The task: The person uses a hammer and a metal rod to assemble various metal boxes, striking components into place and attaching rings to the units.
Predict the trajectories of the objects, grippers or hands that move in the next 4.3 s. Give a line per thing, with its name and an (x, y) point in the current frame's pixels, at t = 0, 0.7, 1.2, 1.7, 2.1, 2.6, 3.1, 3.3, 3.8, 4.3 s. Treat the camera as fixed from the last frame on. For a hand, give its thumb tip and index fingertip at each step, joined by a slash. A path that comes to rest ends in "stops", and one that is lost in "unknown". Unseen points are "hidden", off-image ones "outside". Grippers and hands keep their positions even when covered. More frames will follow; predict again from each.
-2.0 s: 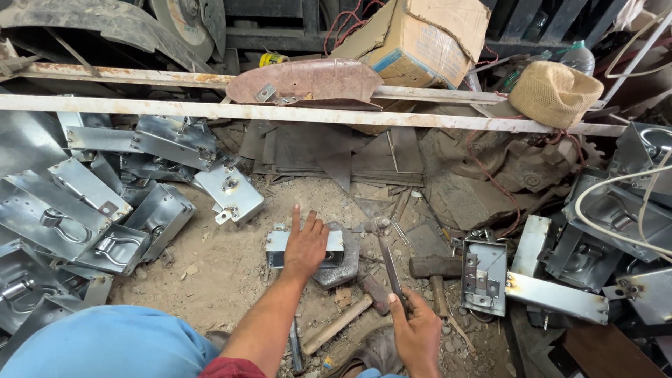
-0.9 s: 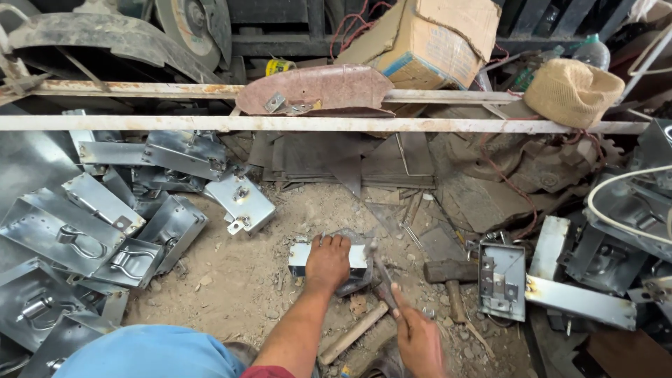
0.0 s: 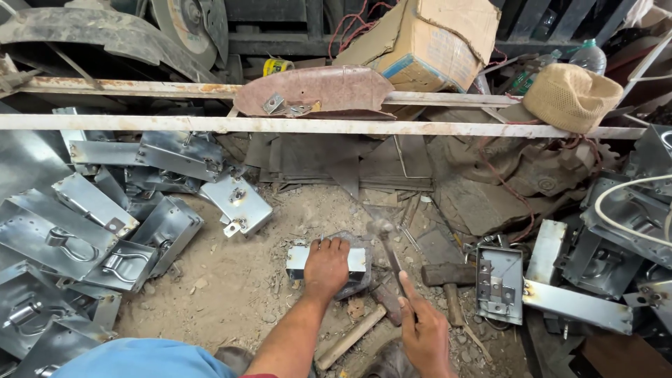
metal-handled ball-peen hammer: (394, 262) (397, 282) (397, 287) (379, 277) (382, 282) (394, 273) (393, 285) (381, 292) (381, 285) (400, 293)
left hand: (338, 258)/(341, 246) (336, 256)/(340, 243) (336, 257)/(340, 243) (336, 254)/(340, 244) (335, 256)/(339, 244) (335, 257)/(339, 243) (334, 259)/(339, 244) (328, 263)/(336, 244) (331, 261)/(337, 245) (346, 280)/(332, 250)
right hand: (403, 303)/(406, 275) (404, 317)/(408, 289) (409, 332)/(403, 303) (394, 316)/(392, 289) (391, 314)/(390, 286) (399, 309)/(401, 282) (406, 326)/(407, 297) (398, 329)/(395, 300) (389, 318)/(397, 285) (401, 326)/(415, 293)

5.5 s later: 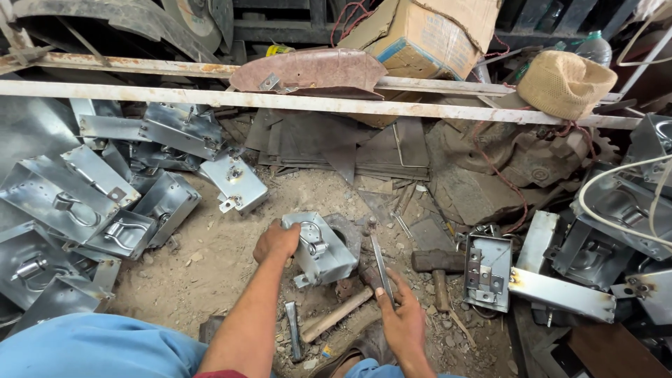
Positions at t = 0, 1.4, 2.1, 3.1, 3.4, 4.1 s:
metal-handled ball-peen hammer: (380, 265) (403, 258) (399, 255) (389, 253) (386, 258) (366, 254)
galvanized metal latch box with ring: (318, 248) (339, 250) (312, 237) stops
left hand: (297, 226)/(277, 221) (364, 231)/(344, 235) (335, 212)/(315, 240) (330, 211)/(316, 232) stops
right hand: (380, 295)/(390, 270) (405, 285)/(411, 272) (406, 291)/(416, 266) (393, 292)/(397, 268) (393, 298)/(394, 272) (379, 286)/(383, 262)

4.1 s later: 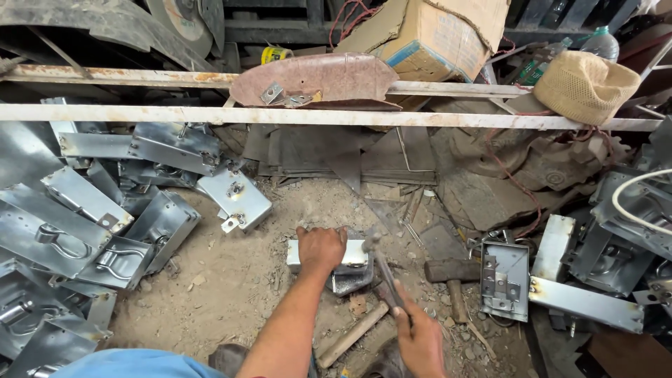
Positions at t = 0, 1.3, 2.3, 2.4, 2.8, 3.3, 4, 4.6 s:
metal-handled ball-peen hammer: (385, 275) (387, 274) (393, 275) (400, 276) (380, 276) (421, 279) (396, 281) outside
right hand: (401, 310)/(404, 284) (396, 307)/(399, 279) (398, 308)/(402, 278) (407, 313)/(413, 283) (384, 313)/(391, 282) (398, 303)/(419, 278) (391, 311)/(402, 287) outside

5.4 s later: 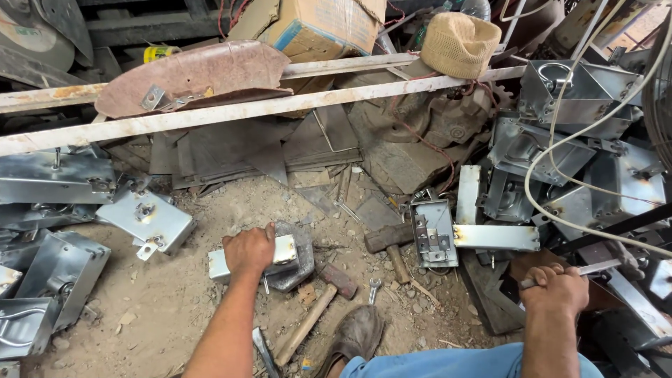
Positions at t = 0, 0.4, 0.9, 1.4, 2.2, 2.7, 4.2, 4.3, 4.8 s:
metal-handled ball-peen hammer: (588, 270) (588, 267) (588, 270) (589, 275) (593, 271) (580, 283) (588, 269) (590, 271) (590, 258)
right hand: (576, 274)/(568, 274) (577, 269)/(567, 270) (574, 273)/(573, 272) (575, 274)/(567, 275) (575, 273)/(575, 268) (569, 283)/(555, 281) (575, 274)/(580, 260) (578, 275)/(576, 263) (574, 264)/(580, 250)

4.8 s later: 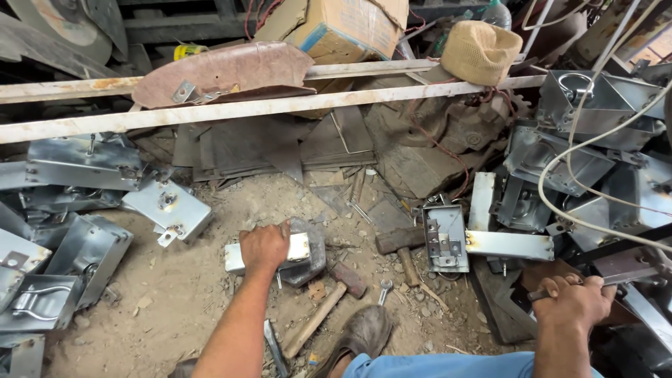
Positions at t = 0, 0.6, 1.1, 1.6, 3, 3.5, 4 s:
metal-handled ball-peen hammer: (613, 279) (491, 272) (344, 265) (336, 253) (369, 247) (375, 242) (346, 276)
galvanized metal latch box with ring: (268, 252) (264, 254) (267, 250) (266, 250) (278, 262) (297, 253) (294, 262)
left hand: (287, 223)/(277, 252) (285, 221)/(275, 253) (287, 220)/(276, 245) (285, 219)/(276, 240) (285, 225)/(276, 245) (275, 219)/(279, 235) (269, 233)/(276, 252)
right hand: (596, 285)/(602, 271) (483, 271)/(485, 266) (354, 287)/(352, 259) (353, 283)/(346, 255) (372, 277)/(376, 253) (379, 271)/(379, 255) (366, 297)/(365, 277)

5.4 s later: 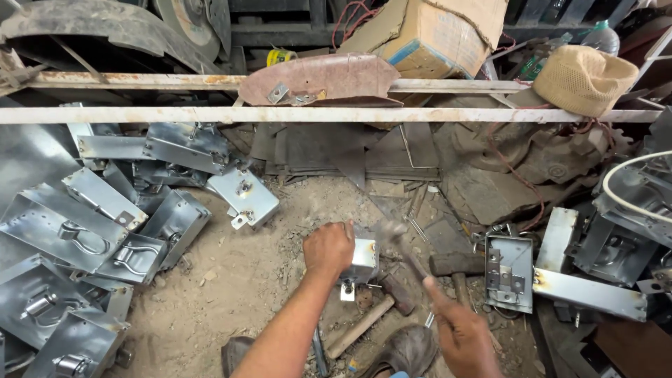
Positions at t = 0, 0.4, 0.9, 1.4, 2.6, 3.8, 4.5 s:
metal-handled ball-peen hammer: (414, 264) (402, 271) (410, 263) (426, 261) (419, 276) (418, 276) (408, 291)
left hand: (350, 221)/(341, 241) (350, 226)/(339, 244) (349, 226)/(341, 243) (384, 266)/(369, 242) (349, 249)/(306, 237) (352, 249)/(317, 243) (349, 249)/(318, 245)
right hand: (433, 309)/(430, 278) (418, 304)/(413, 272) (428, 304)/(426, 273) (435, 301)/(439, 270) (439, 315)/(439, 284) (432, 318)/(432, 287) (424, 321)/(425, 291)

